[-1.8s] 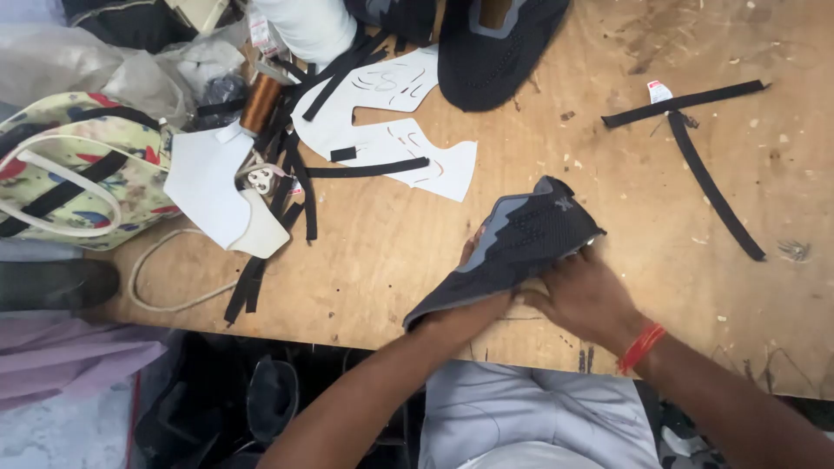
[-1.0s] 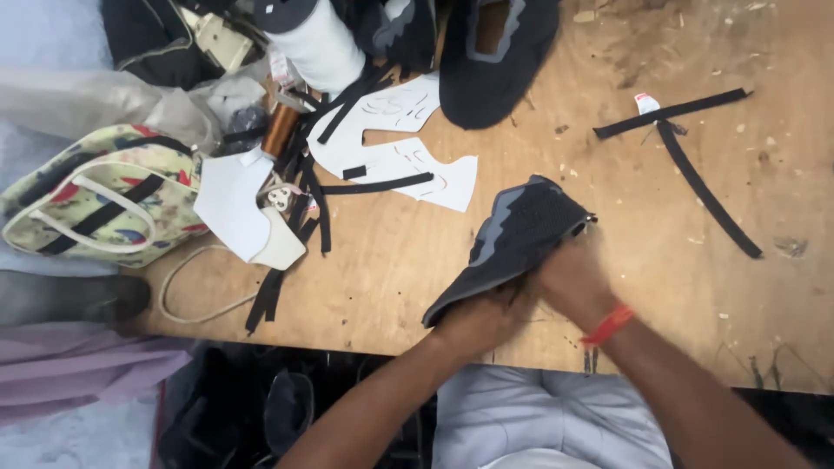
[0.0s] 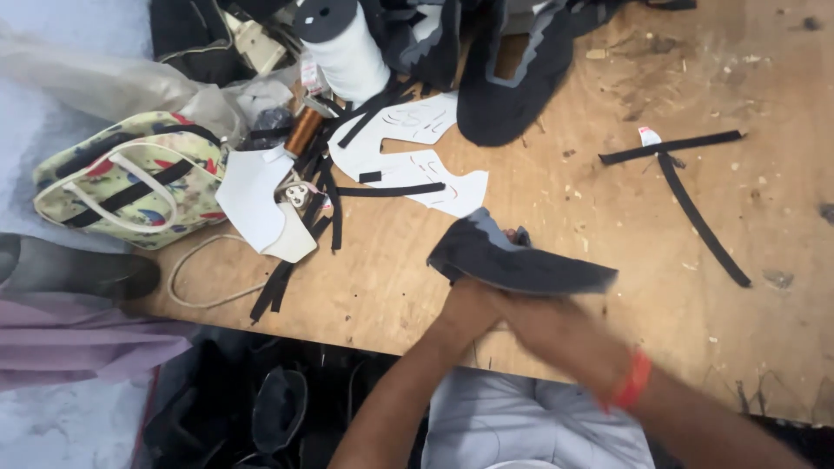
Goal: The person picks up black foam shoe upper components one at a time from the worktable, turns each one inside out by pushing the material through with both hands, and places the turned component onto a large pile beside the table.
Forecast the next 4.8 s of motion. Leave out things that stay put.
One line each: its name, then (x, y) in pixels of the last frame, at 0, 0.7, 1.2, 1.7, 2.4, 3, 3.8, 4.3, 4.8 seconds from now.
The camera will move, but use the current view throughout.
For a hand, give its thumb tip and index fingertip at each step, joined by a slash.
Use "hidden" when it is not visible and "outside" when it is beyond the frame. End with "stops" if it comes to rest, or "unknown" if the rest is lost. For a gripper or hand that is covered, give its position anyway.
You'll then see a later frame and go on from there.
black and grey shoe upper: (511, 261) (552, 254) (551, 254) (548, 255) (550, 270) (547, 268) (558, 259) (551, 260) hidden
left hand: (518, 286)/(518, 248) (512, 272)/(509, 256) (514, 268)/(501, 270) (507, 288)/(510, 272) (513, 309)/(510, 281) (551, 342)/(534, 273) (555, 371)/(537, 294) (551, 322)/(571, 286) (460, 242)/(455, 215)
right hand: (504, 326)/(490, 305) (554, 266)/(540, 237) (522, 276)/(525, 240) (541, 256)/(534, 234) (551, 283)/(535, 266) (552, 330)/(535, 312) (544, 293)/(534, 274) (505, 303)/(514, 263) (590, 302)/(581, 290)

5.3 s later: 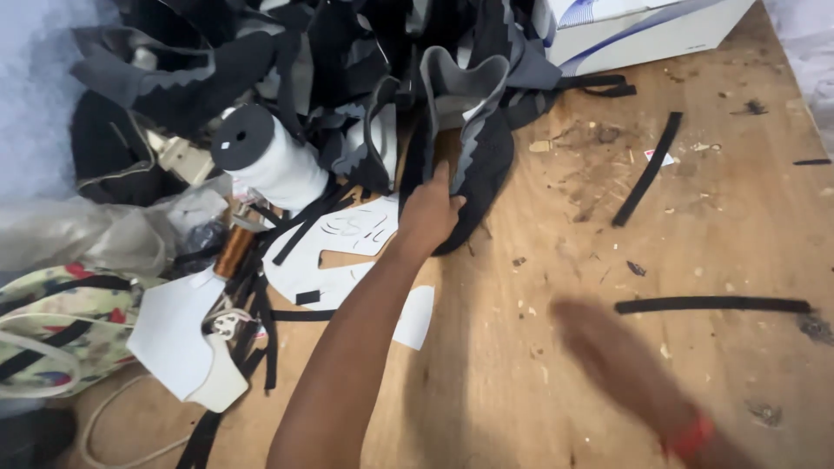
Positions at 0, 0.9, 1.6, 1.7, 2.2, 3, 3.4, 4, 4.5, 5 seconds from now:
black and grey shoe upper: (463, 150) outside (439, 431) (445, 395) (483, 370) (491, 366) (491, 319) (484, 393) (489, 389) (505, 383)
left hand: (460, 199)/(444, 166) (424, 442)/(429, 360) (476, 424)/(480, 376) (479, 396)/(475, 356) (468, 383)/(477, 353) (504, 399)/(493, 357) (506, 394)/(495, 348) (494, 418)/(492, 376) (512, 391)/(509, 356) (504, 403)/(501, 367)
right hand: (568, 341)/(558, 313) outside (535, 435)/(537, 412) (487, 467)/outside (513, 380)/(501, 339) (509, 353)/(518, 347) (500, 325)/(504, 307) (513, 376)/(504, 360) (522, 373)/(513, 346) (513, 388)/(512, 376)

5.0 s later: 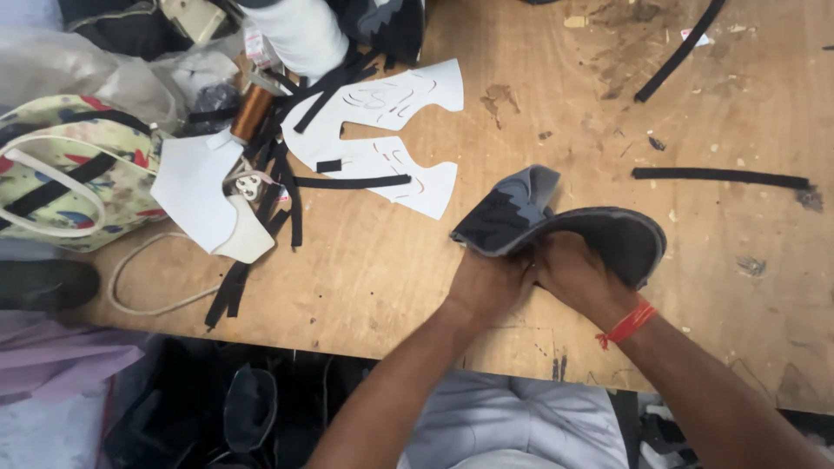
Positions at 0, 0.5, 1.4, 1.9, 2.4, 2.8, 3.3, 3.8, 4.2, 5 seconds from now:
black and grey shoe upper: (554, 228) (511, 196) (525, 230) (525, 256) (530, 231) (538, 275) (555, 246) (553, 232) (494, 231) (486, 245)
left hand: (535, 265)/(533, 236) (481, 233)/(486, 215) (523, 273)/(509, 228) (511, 265)/(510, 249) (522, 238)/(528, 236) (504, 257)/(522, 252) (521, 290)/(533, 260) (539, 279)/(543, 260) (486, 229)/(490, 214) (493, 258)/(500, 235)
right hand: (535, 263)/(533, 255) (542, 285)/(523, 251) (539, 278)/(527, 243) (534, 286)/(522, 257) (535, 275)/(528, 243) (549, 276)/(531, 245) (540, 261)/(534, 237) (569, 255)/(552, 238) (494, 286)/(498, 266) (506, 277)/(510, 264)

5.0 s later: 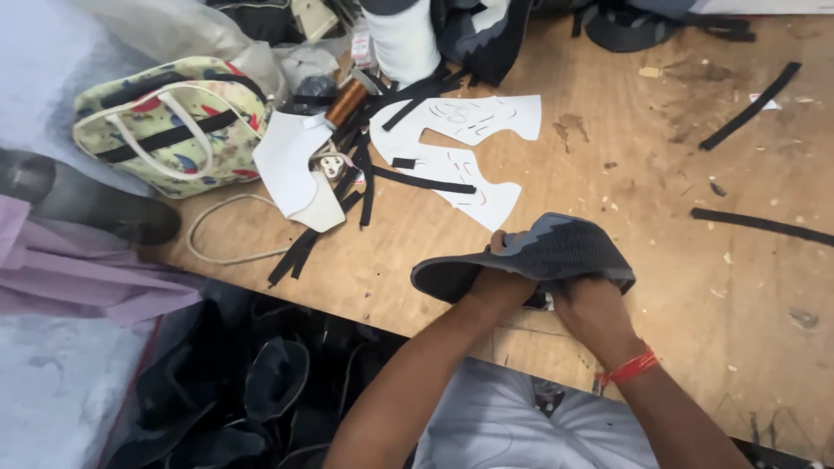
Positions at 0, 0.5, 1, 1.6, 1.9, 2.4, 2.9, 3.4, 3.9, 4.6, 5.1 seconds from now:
black and grey shoe upper: (537, 254) (548, 253) (560, 246) (536, 264) (556, 270) (527, 255) (545, 265) (597, 280) (600, 279) (599, 282) (600, 293)
left hand: (541, 267)/(551, 248) (557, 256)/(555, 239) (557, 259)/(574, 232) (542, 302)/(540, 254) (544, 342)/(541, 319) (578, 334)/(575, 284) (542, 266)/(534, 238) (533, 281)/(538, 258) (534, 289)/(537, 272) (524, 316)/(538, 280) (522, 311)/(538, 283)
right hand: (553, 286)/(557, 276) (569, 285)/(573, 281) (566, 285)/(570, 280) (532, 317)/(541, 296) (538, 294)/(532, 265) (572, 249)/(569, 199) (550, 339)/(532, 338) (571, 275)/(565, 255) (566, 269)/(574, 247) (575, 264)/(564, 251) (582, 293)/(581, 269)

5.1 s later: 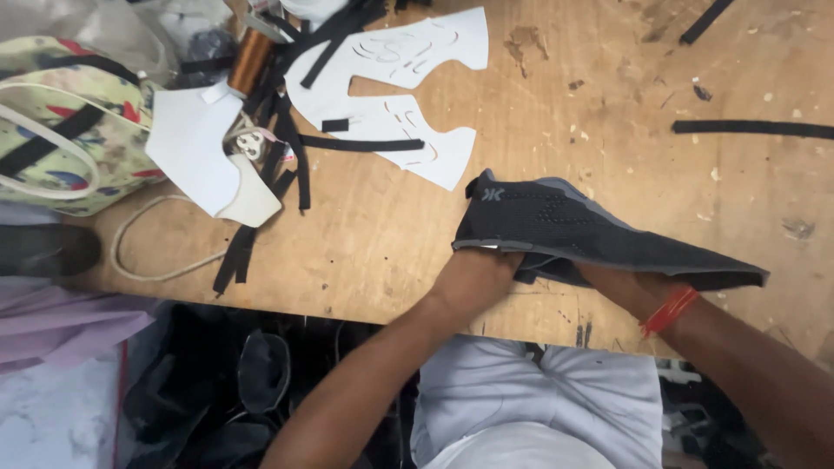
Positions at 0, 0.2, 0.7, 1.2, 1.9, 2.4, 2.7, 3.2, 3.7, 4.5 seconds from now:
black and grey shoe upper: (586, 237) (589, 240) (579, 240) (594, 236) (578, 222) (579, 218) (583, 232) (599, 240) (592, 229) (516, 210)
left hand: (503, 271)/(518, 237) (507, 284)/(527, 252) (563, 316)/(550, 242) (561, 338)/(552, 282) (561, 321)/(587, 288) (506, 250)/(499, 209) (506, 268)/(494, 201) (514, 267)/(494, 202) (506, 268)/(496, 202) (463, 234)/(477, 257)
right hand: (567, 239)/(564, 212) (566, 242)/(556, 220) (574, 313)/(544, 291) (542, 269)/(526, 240) (520, 282)/(508, 263) (521, 283)/(525, 229) (529, 295)/(522, 253) (557, 289)/(555, 258) (566, 282)/(558, 258) (548, 249)/(541, 236)

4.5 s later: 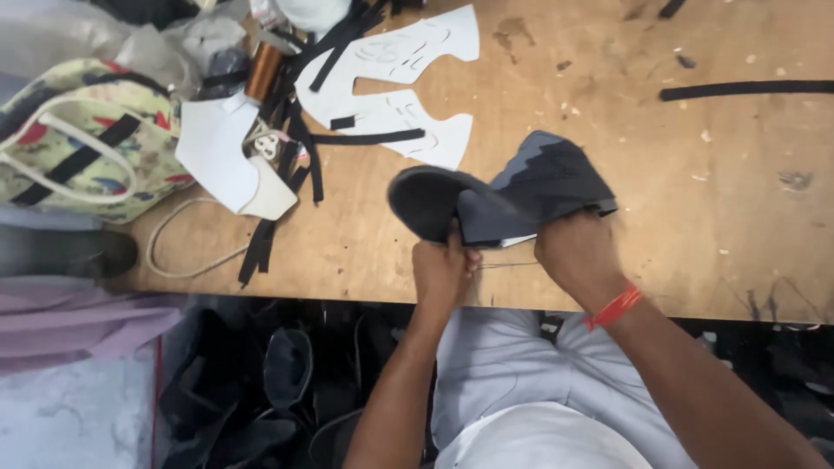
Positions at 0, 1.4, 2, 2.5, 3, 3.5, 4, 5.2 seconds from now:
black and grey shoe upper: (511, 195) (466, 196) (467, 218) (437, 215) (562, 230) (550, 267) (445, 290) hidden
black and grey shoe upper: (430, 5) (430, 5) (430, 5) (430, 5) (430, 5) (430, 5) (430, 5) (538, 59)
left hand: (458, 222)/(473, 245) (467, 234)/(475, 195) (465, 236)/(467, 205) (442, 231)/(461, 179) (486, 338)/(465, 267) (552, 328)/(515, 257) (463, 413)/(481, 380) (494, 154)/(536, 73)
right hand: (545, 233)/(539, 221) (481, 238)/(484, 211) (473, 301)/(483, 229) (483, 271)/(473, 223) (601, 178)/(582, 165) (635, 278)/(575, 249) (585, 208)/(555, 244) unknown

